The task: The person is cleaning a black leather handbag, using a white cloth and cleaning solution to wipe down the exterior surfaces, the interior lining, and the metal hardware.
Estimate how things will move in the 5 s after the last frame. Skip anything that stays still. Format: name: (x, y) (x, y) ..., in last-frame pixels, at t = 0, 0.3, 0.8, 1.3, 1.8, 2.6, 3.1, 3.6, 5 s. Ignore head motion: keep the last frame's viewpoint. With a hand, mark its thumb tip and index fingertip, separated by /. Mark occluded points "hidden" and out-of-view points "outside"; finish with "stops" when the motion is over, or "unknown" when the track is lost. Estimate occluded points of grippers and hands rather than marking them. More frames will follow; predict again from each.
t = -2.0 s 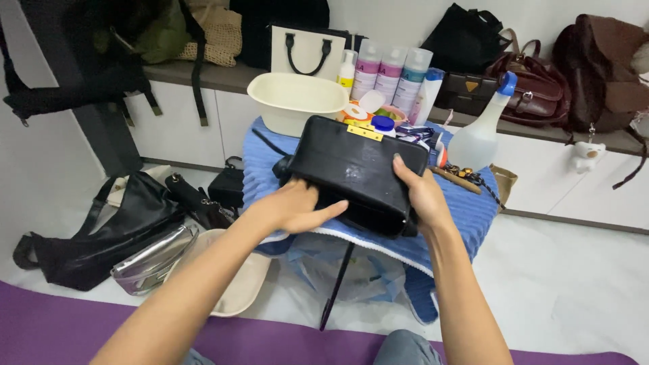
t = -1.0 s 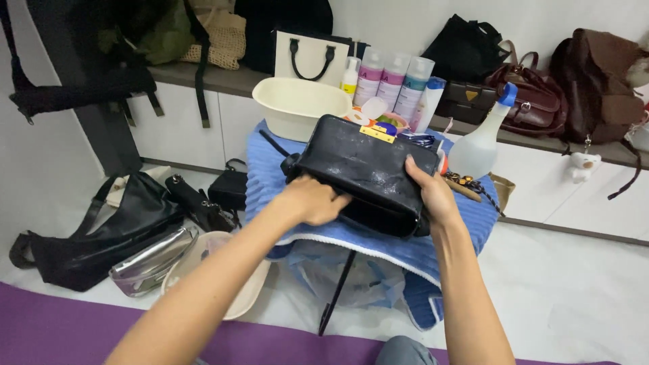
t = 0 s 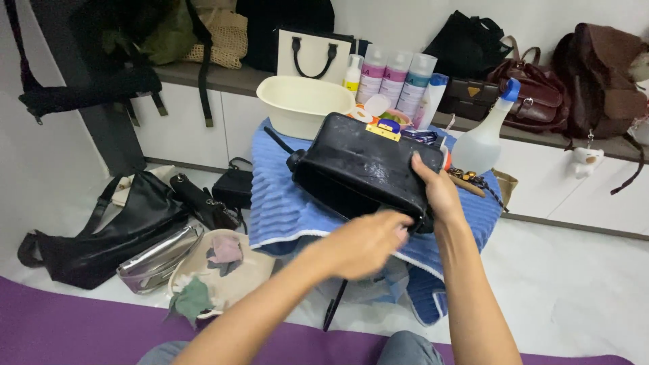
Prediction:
black leather handbag with gold clasp: (367, 170) (367, 172) (368, 165) (374, 162) (374, 159) (372, 166) (379, 158) (361, 165) (387, 174)
white cloth: (402, 231) (406, 228) (413, 223) (420, 218) (399, 215) (406, 224) (389, 166) (420, 203) (360, 127)
left hand: (397, 231)/(406, 224) (355, 199)/(327, 206) (406, 221)/(396, 233) (402, 232)/(414, 223) (390, 213)/(382, 210) (412, 237)/(417, 228) (391, 173)/(393, 157) (407, 199)/(416, 197) (353, 139)/(366, 137)
right hand: (411, 157)/(413, 165) (410, 154)/(409, 162) (406, 150)/(409, 158) (405, 140)/(414, 161) (414, 145)/(415, 156) (404, 144)/(413, 163) (425, 148)/(424, 157) (428, 149)/(429, 152) (442, 154)/(416, 165)

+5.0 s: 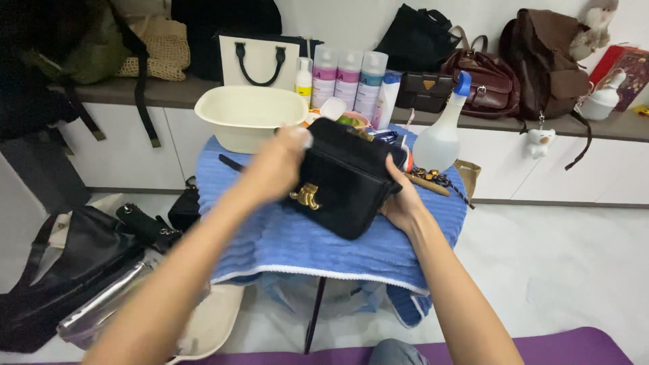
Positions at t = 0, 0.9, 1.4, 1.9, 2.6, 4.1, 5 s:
black leather handbag with gold clasp: (340, 179) (333, 176) (339, 171) (339, 178) (347, 182) (285, 189) (285, 167)
white cloth: (300, 137) (370, 251) (356, 193) (290, 156) (313, 184) (293, 224) (269, 196)
left hand: (294, 151)/(309, 147) (365, 275)/(369, 254) (356, 203)/(351, 175) (283, 160)/(276, 143) (305, 183)/(315, 184) (284, 231)/(310, 208) (328, 198)/(345, 173)
right hand: (391, 154)/(369, 166) (376, 172)/(372, 176) (374, 177)/(373, 177) (374, 178)/(374, 177) (378, 185)/(377, 179) (336, 178)/(326, 201) (340, 202)/(329, 198)

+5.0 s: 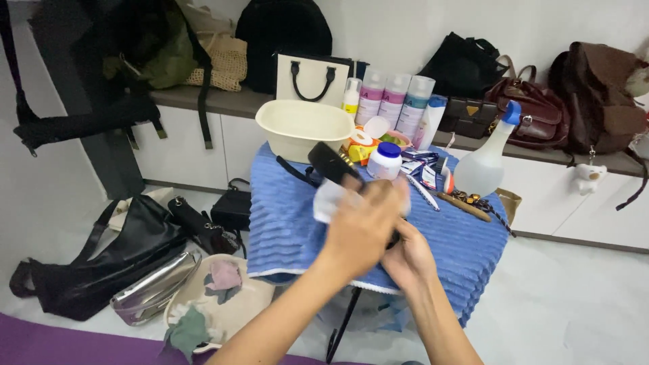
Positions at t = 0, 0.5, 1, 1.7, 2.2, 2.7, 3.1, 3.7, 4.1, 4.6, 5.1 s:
black leather handbag with gold clasp: (345, 177) (362, 183) (375, 200) (378, 212) (373, 201) (378, 201) (362, 184) (370, 208) (372, 202) (387, 199) (379, 212)
white cloth: (335, 202) (331, 195) (338, 189) (389, 179) (333, 148) (378, 184) (409, 200) (358, 206) (249, 206) (357, 120) (353, 143)
left hand: (388, 210)/(407, 188) (395, 207)/(413, 184) (344, 139)/(365, 120) (395, 194)/(405, 185) (321, 150)/(328, 146) (394, 206)/(398, 193) (399, 213)/(396, 211) (362, 235)/(354, 233) (261, 215)/(265, 188) (334, 110)/(368, 112) (343, 126)/(363, 132)
right hand: (393, 216)/(383, 210) (401, 219)/(390, 209) (403, 217)/(389, 207) (407, 224)/(390, 212) (406, 219)/(391, 214) (412, 216)/(399, 207) (409, 219)/(396, 212) (400, 222)/(382, 213) (404, 217)/(388, 209) (413, 224)/(402, 220) (409, 218)/(394, 219)

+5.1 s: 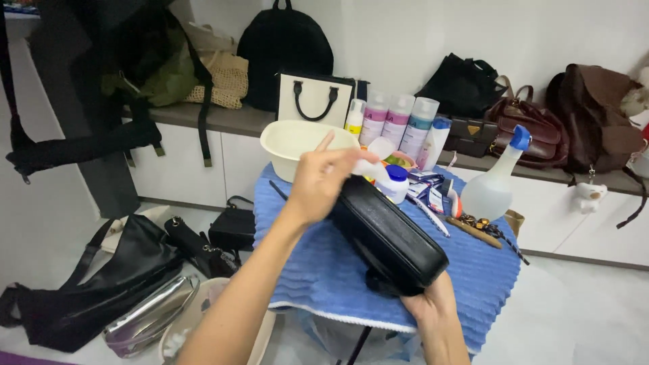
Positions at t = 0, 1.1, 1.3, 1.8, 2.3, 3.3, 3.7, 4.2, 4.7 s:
black leather handbag with gold clasp: (387, 235) (383, 228) (376, 216) (378, 230) (373, 229) (377, 225) (382, 231) (372, 223) (377, 223)
white cloth: (365, 167) (303, 192) (338, 190) (446, 181) (442, 187) (373, 198) (414, 195) (468, 213) (332, 194)
left hand: (355, 151)/(375, 156) (313, 176)/(323, 182) (300, 177)/(293, 183) (447, 169)/(466, 146) (423, 199)/(442, 186) (340, 188)/(371, 184) (408, 200)/(391, 170) (465, 241)/(461, 207) (318, 188)/(317, 185)
right hand: (420, 242)/(403, 242) (457, 193)/(452, 185) (444, 167)/(427, 177) (460, 181)/(451, 176) (433, 174)/(431, 182) (440, 172)/(453, 179) (443, 174)/(444, 181) (449, 183)/(443, 190) (452, 181)/(458, 187)

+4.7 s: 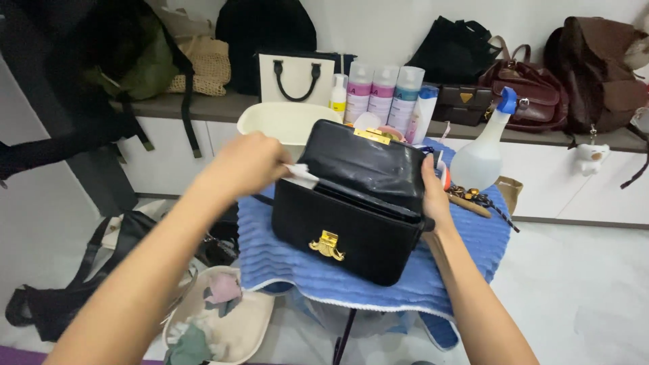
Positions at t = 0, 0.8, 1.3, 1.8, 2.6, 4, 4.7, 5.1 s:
black leather handbag with gold clasp: (353, 203) (350, 202) (349, 202) (351, 203) (358, 233) (356, 228) (356, 233) (355, 237)
white cloth: (300, 176) (303, 177) (364, 199) (389, 211) (402, 184) (404, 220) (355, 307) (328, 212)
left hand: (284, 172)/(285, 168) (285, 169)/(294, 170) (354, 196)/(361, 194) (374, 205)/(391, 206) (387, 172)/(386, 159) (297, 204)/(318, 195) (293, 199)/(310, 192) (293, 201)/(312, 191)
right hand: (427, 154)/(438, 160) (426, 153)/(426, 159) (427, 156)/(400, 163) (421, 153)/(408, 155) (405, 167)/(399, 167) (429, 233)/(417, 246) (379, 301)/(380, 314) (346, 228)/(336, 214)

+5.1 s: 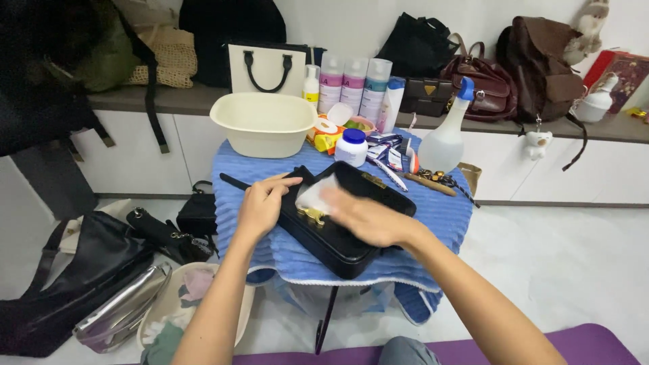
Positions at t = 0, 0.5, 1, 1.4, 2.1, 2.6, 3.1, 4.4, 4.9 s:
black leather handbag with gold clasp: (345, 219) (344, 209) (341, 215) (330, 214) (333, 226) (339, 215) (347, 222) (332, 220) (335, 223)
white cloth: (318, 196) (342, 257) (361, 211) (385, 207) (340, 186) (280, 190) (292, 208) (405, 224) (294, 185)
left hand: (283, 188)/(300, 178) (281, 189)/(300, 179) (315, 181)/(312, 163) (280, 145)/(276, 149) (219, 190)/(231, 168) (237, 152)/(271, 165) (249, 157)/(272, 173) (268, 181)/(277, 185) (270, 180)/(275, 187)
right hand: (338, 209)/(325, 198) (362, 268)/(341, 251) (358, 203)/(350, 201) (385, 190)/(382, 184) (334, 160)/(327, 176) (282, 194)/(276, 186) (289, 195)/(275, 188) (382, 212)/(401, 235) (318, 199)/(302, 190)

